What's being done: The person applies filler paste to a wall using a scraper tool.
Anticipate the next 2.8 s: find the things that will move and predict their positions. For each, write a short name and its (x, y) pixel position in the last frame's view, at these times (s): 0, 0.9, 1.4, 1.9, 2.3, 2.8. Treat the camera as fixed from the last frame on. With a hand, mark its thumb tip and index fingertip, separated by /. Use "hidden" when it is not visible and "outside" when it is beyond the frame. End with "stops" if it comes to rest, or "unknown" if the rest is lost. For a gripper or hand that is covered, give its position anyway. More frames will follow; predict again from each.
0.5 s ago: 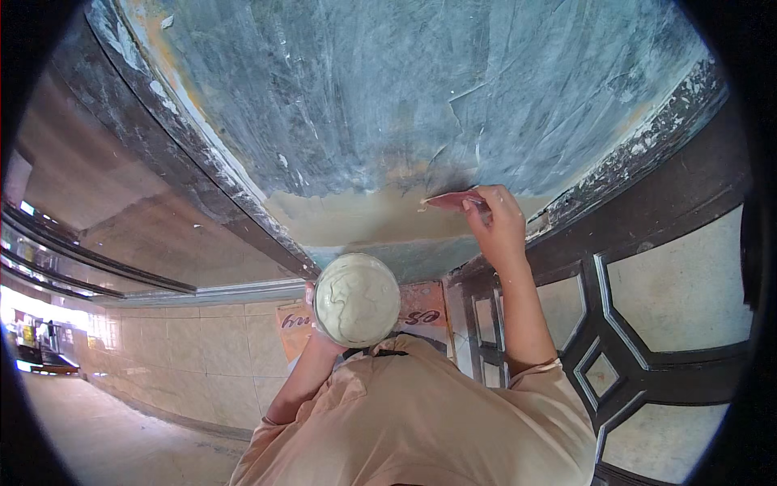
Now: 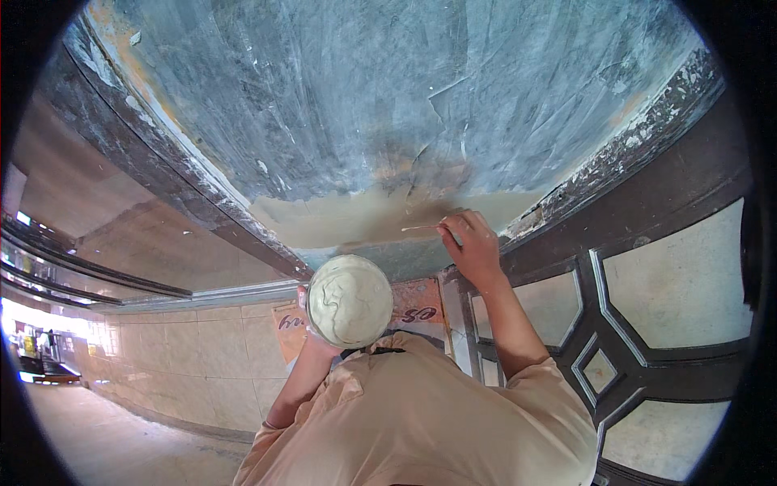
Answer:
red scraper: (430, 226) (456, 184) (463, 193) (468, 196) (496, 173) (433, 213)
right hand: (443, 228)/(447, 221) (468, 190)/(480, 178) (480, 198)/(488, 190) (485, 196)/(493, 189) (508, 172)/(520, 167) (454, 216)/(453, 209)

